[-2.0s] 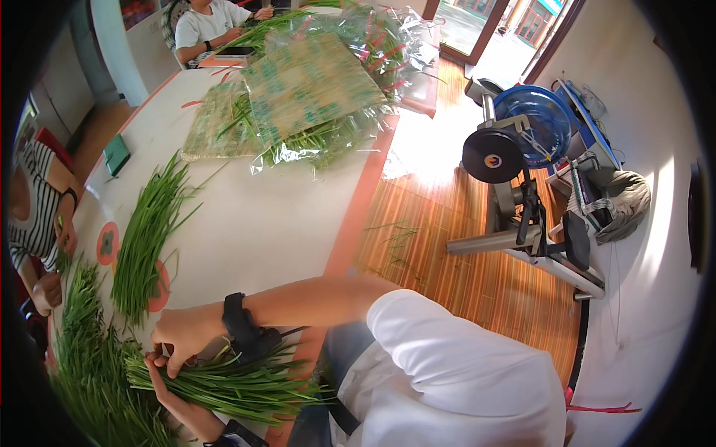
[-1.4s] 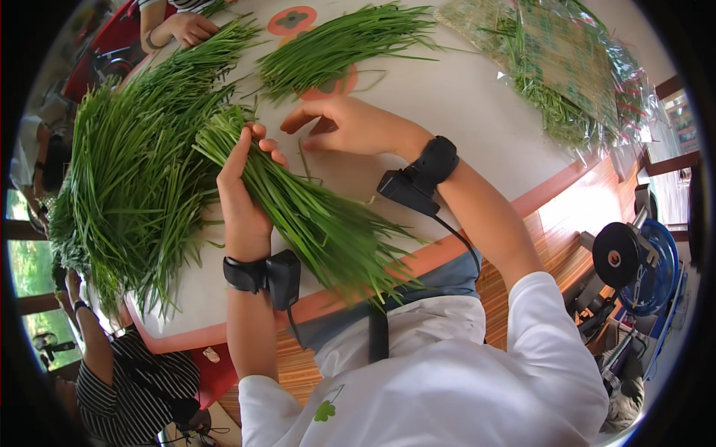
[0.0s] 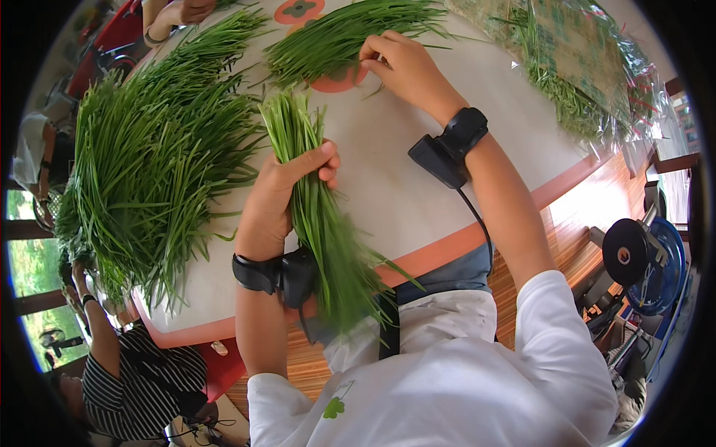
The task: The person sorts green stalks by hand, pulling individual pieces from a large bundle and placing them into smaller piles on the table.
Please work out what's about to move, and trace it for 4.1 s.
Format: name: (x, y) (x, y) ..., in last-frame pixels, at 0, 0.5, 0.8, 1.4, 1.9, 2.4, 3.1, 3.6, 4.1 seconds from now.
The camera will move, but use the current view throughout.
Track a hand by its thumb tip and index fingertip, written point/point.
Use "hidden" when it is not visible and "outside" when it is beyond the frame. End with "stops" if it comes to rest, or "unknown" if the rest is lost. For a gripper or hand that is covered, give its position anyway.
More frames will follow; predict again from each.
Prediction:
bunch of green chive stalks: (317, 210) (309, 190) (307, 192) (314, 201) (315, 198) (307, 184) (316, 189) (325, 190) (326, 196)
single green chive stalk: hidden hidden hidden hidden (364, 88) (313, 118) hidden hidden hidden
left hand: (326, 143)/(329, 149) (265, 112)/(269, 119) (247, 121)/(256, 135) (272, 123)/(273, 136) (273, 119)/(278, 129) (251, 118)/(264, 123) (286, 118)/(294, 123) (300, 116)/(313, 115) (299, 123)/(309, 116)
right hand: (367, 62)/(366, 55) (304, 147)/(311, 141) (316, 108)/(314, 105) (372, 62)/(366, 58) (351, 58)/(350, 60) (314, 113)/(306, 115) (317, 96)/(321, 93) (305, 116)/(308, 118) (364, 73)/(344, 57)

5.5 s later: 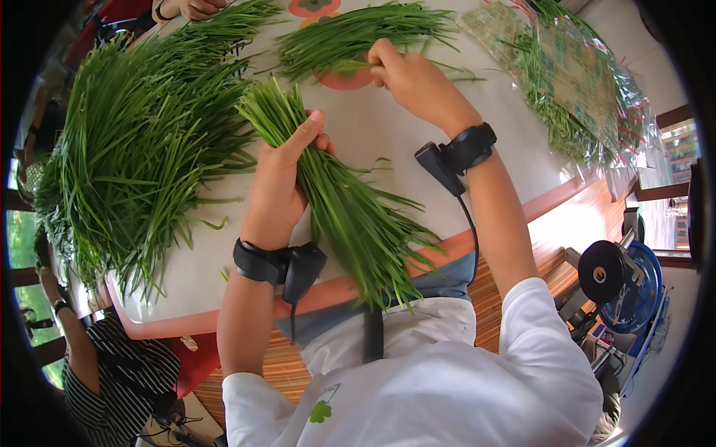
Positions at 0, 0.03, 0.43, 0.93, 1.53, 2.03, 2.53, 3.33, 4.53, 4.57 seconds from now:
bunch of green chive stalks: (329, 192) (327, 192) (328, 190) (281, 195) (350, 212) (333, 215) (331, 196) (326, 180) (325, 189) (325, 190)
left hand: (316, 114)/(319, 123) (315, 115)/(319, 123) (278, 108)/(305, 105) (201, 113)/(216, 117) (356, 145)/(362, 152) (322, 124)/(324, 135) (307, 108)/(315, 119) (272, 101)/(288, 98) (276, 103)/(281, 118) (280, 104)/(285, 119)
right hand: (374, 78)/(375, 70) (367, 81)/(368, 74) (313, 135)/(290, 114) (376, 73)/(371, 57) (301, 118)/(288, 118) (364, 62)/(364, 50) (338, 133)/(342, 126) (319, 121)/(317, 114) (382, 48)/(383, 44) (388, 41)/(389, 34)

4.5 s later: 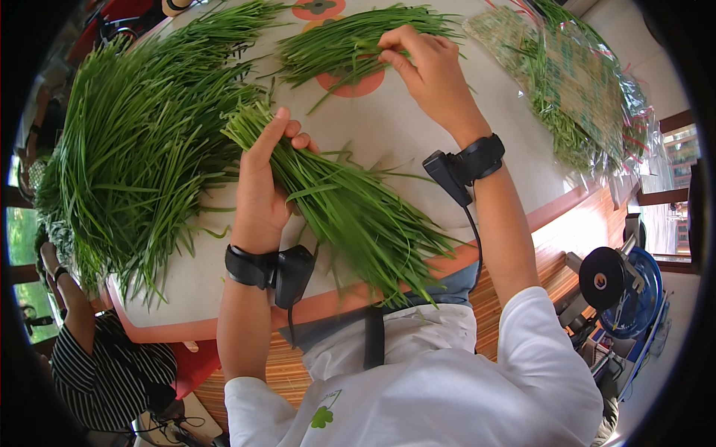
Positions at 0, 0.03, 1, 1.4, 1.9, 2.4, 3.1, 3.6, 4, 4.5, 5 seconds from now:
bunch of green chive stalks: (328, 199) (328, 199) (321, 183) (312, 208) (323, 201) (320, 192) (325, 194) (326, 197) (328, 193) (323, 190) (330, 196)
left hand: (278, 110)/(283, 125) (283, 111)/(287, 127) (237, 113)/(251, 99) (284, 116)/(297, 113) (287, 112)/(300, 120) (263, 108)/(284, 104) (272, 110)/(294, 104) (274, 114)/(280, 107) (272, 103)/(285, 109) (258, 104)/(274, 115) (292, 109)/(308, 113)
right hand: (388, 54)/(388, 49) (394, 47)/(395, 40) (362, 104)/(347, 95) (415, 76)/(417, 68) (358, 84)/(362, 86) (326, 114)/(333, 110) (324, 127)/(326, 123) (365, 88)/(360, 82) (344, 88)/(344, 83) (347, 110)/(341, 96) (312, 127)/(313, 123)

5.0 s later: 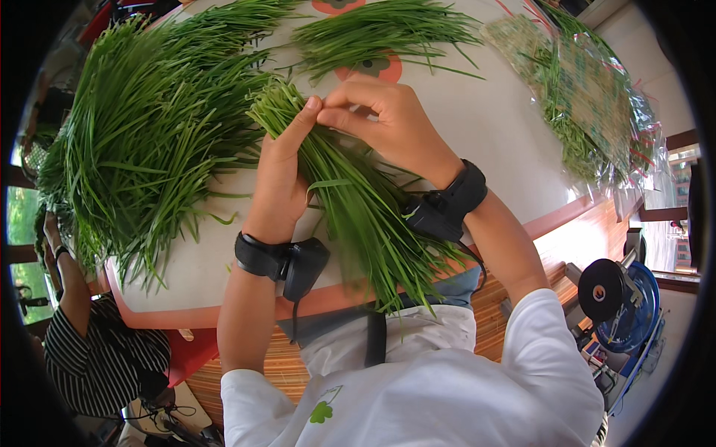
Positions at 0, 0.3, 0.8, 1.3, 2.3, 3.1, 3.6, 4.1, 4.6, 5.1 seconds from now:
bunch of green chive stalks: (343, 188) (351, 198) (349, 197) (348, 200) (344, 195) (346, 195) (346, 194) (349, 190) (344, 187) (369, 222)
left hand: (311, 98)/(326, 104) (337, 116)/(347, 124) (331, 112)/(338, 126) (332, 117)/(339, 121) (319, 109)/(320, 122) (322, 110)/(324, 122) (323, 110)/(324, 123) (319, 106)/(332, 107) (312, 106)/(323, 108) (381, 150)/(380, 145)
right hand: (330, 117)/(331, 113) (348, 97)/(324, 70) (361, 86)/(342, 70) (400, 75)/(400, 60) (416, 58)/(413, 45) (400, 90)/(394, 82) (396, 91)/(394, 82) (347, 110)/(328, 90) (338, 122)/(336, 103) (346, 109)/(307, 84)

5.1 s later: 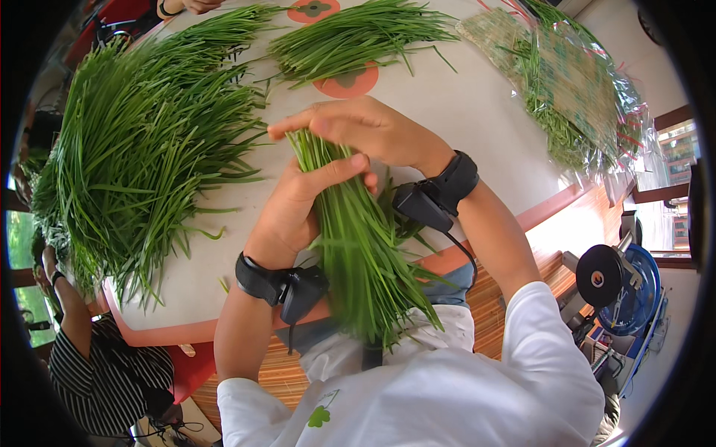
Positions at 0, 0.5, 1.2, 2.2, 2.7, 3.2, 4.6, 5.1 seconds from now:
bunch of green chive stalks: (352, 229) (343, 223) (331, 193) (336, 197) (343, 204) (343, 205) (351, 203) (351, 203)
left hand: (359, 157)/(359, 151) (337, 140)/(339, 147) (273, 114)/(280, 128) (293, 120)/(300, 127) (306, 120)/(314, 131) (305, 121)/(313, 134) (319, 124)/(315, 126) (324, 128)/(314, 126)
right hand: (320, 119)/(282, 97) (346, 82)/(339, 53) (339, 94)/(345, 93) (362, 81)/(351, 61) (355, 84)/(348, 63) (359, 87)/(354, 78) (352, 98)/(338, 89) (347, 100)/(345, 95)

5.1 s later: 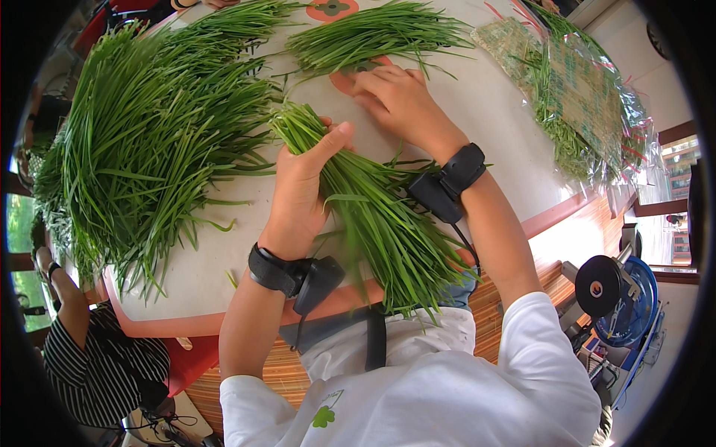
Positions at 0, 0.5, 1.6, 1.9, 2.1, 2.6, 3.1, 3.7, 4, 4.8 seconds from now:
bunch of green chive stalks: (365, 201) (365, 201) (363, 201) (363, 198) (365, 201) (367, 198) (356, 187) (349, 184) (353, 189) (358, 193)
single green chive stalk: hidden hidden (388, 61) (382, 82) (377, 54) (366, 71) (369, 60) hidden hidden hidden
left hand: (342, 125)/(331, 123) (342, 127)/(332, 124) (332, 121)/(339, 126) (326, 116)/(346, 117) (328, 119)/(348, 122) (323, 115)/(338, 112) (295, 111)/(310, 101) (279, 106)/(296, 109) (292, 107)/(308, 111) (310, 111)/(322, 122)
right hand: (362, 100)/(361, 94) (366, 99)/(357, 83) (410, 48)/(398, 53) (429, 55)/(418, 60) (438, 52)/(428, 51) (445, 62)/(431, 60) (456, 56)/(445, 52) (382, 72)/(376, 58) (373, 86)/(366, 68) (352, 97)/(362, 91)

